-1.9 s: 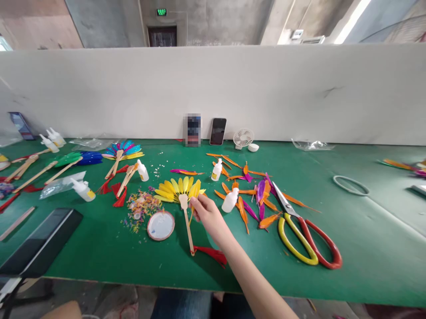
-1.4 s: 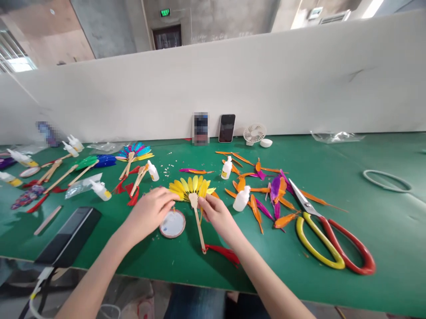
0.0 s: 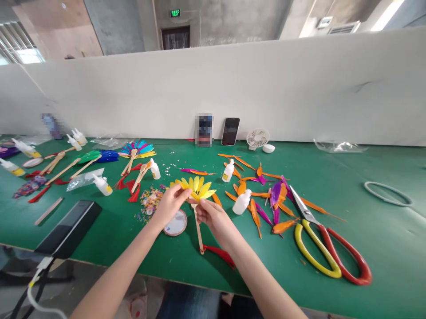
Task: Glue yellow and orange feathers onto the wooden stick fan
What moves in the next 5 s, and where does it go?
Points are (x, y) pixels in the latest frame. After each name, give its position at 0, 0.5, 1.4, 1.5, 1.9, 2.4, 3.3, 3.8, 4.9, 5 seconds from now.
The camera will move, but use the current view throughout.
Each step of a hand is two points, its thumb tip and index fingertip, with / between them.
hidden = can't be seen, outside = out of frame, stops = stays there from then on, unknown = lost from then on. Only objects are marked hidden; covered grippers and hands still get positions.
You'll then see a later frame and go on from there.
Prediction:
white glue bottle with yellow label: (242, 203) (242, 203) (243, 185) (234, 178) (218, 174) (216, 178) (223, 175) (206, 185) (213, 185) (214, 185)
yellow feather: (206, 195) (205, 194) (165, 189) (166, 191) (182, 197) (200, 197) (204, 196) (200, 200) stops
left hand: (193, 189)/(189, 196) (190, 189)/(183, 203) (179, 184)/(176, 191) (181, 187)/(178, 192) (189, 191)/(185, 198) (195, 196)/(190, 204) (195, 200)/(193, 200) (190, 206)/(192, 206) stops
right hand: (198, 198)/(197, 210) (196, 201)/(191, 205) (240, 192)/(239, 186) (236, 184)/(233, 181) (217, 167)/(215, 171) (212, 176)/(210, 179) (216, 175)/(216, 177) (205, 182)/(207, 183) (211, 179)/(210, 184) (211, 179)/(210, 185)

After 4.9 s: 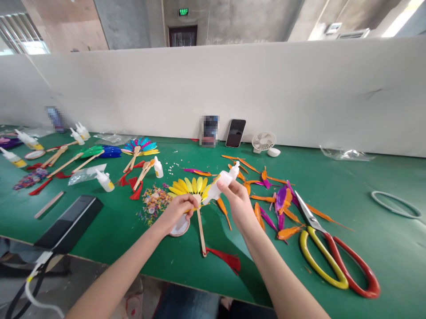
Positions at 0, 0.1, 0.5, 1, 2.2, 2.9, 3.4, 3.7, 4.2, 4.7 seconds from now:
white glue bottle with yellow label: (219, 186) (219, 186) (226, 181) (234, 184) (226, 196) (225, 193) (222, 192) stops
yellow feather: (204, 203) (204, 203) (207, 202) (211, 215) (217, 214) (218, 214) (206, 215) (207, 215) (217, 215) (218, 215)
left hand: (194, 207)/(196, 208) (194, 207)/(196, 209) (200, 208)/(204, 206) (205, 212)/(206, 217) (232, 197)/(231, 190) (229, 193)/(227, 187) (223, 193)/(221, 184) (225, 194)/(224, 184) (231, 197)/(224, 191) (230, 195)/(221, 195)
right hand: (218, 180)/(215, 185) (218, 180)/(216, 185) (227, 173)/(221, 178) (235, 178)/(228, 180) (225, 196)/(227, 201) (221, 194)/(223, 194) (221, 196)/(219, 187) (221, 198)/(218, 189) (219, 197)/(220, 195) (220, 196)/(222, 198)

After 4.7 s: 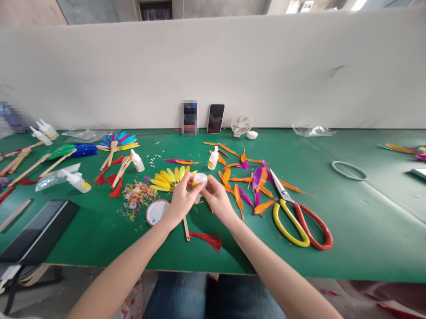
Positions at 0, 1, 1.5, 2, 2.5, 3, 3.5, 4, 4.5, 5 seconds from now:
white glue bottle with yellow label: (199, 183) (202, 183) (201, 185) (204, 180) (214, 177) (230, 171) (217, 171) (217, 166) (216, 161) (215, 157)
white glue bottle with yellow label: (213, 159) (213, 159) (213, 159) (213, 159) (213, 159) (213, 159) (213, 159) (213, 159) (196, 156) (200, 148)
yellow feather: (196, 203) (198, 202) (198, 202) (192, 203) (198, 198) (194, 191) hidden hidden hidden hidden
left hand: (206, 183)/(198, 183) (202, 182)/(196, 185) (201, 181)/(196, 185) (201, 181)/(201, 178) (197, 196)/(192, 206) (194, 188)/(191, 198) (176, 177)/(179, 180) (175, 177)/(178, 179) (176, 178)/(178, 181) (176, 177)/(176, 185)
right hand: (196, 185)/(200, 186) (200, 185)/(202, 189) (198, 184)/(203, 190) (199, 181)/(203, 183) (213, 172)/(213, 174) (231, 162)/(220, 166) (217, 178)/(219, 172) (212, 154)/(214, 151) (208, 161)/(205, 151) (200, 153)/(200, 148)

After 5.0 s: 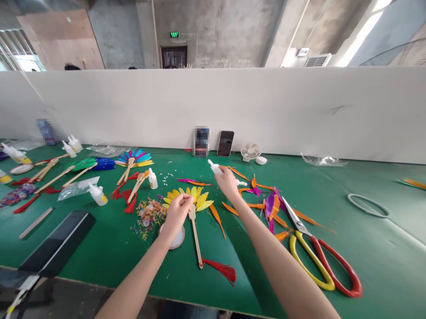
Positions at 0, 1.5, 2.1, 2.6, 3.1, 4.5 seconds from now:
white glue bottle with yellow label: (217, 170) (217, 181) (219, 186) (219, 184) (211, 191) (209, 195)
yellow feather: hidden (189, 196) (194, 200) (198, 203) (204, 206) (203, 207)
left hand: (194, 197)/(192, 204) (193, 201)/(194, 196) (194, 204)/(194, 206) (193, 201)/(187, 209) (194, 209)/(191, 216) (191, 211)/(186, 217)
right hand: (215, 174)/(214, 170) (221, 183)/(223, 179) (227, 175)/(222, 184) (214, 182)/(215, 186) (206, 188)/(207, 190) (205, 191)/(205, 191)

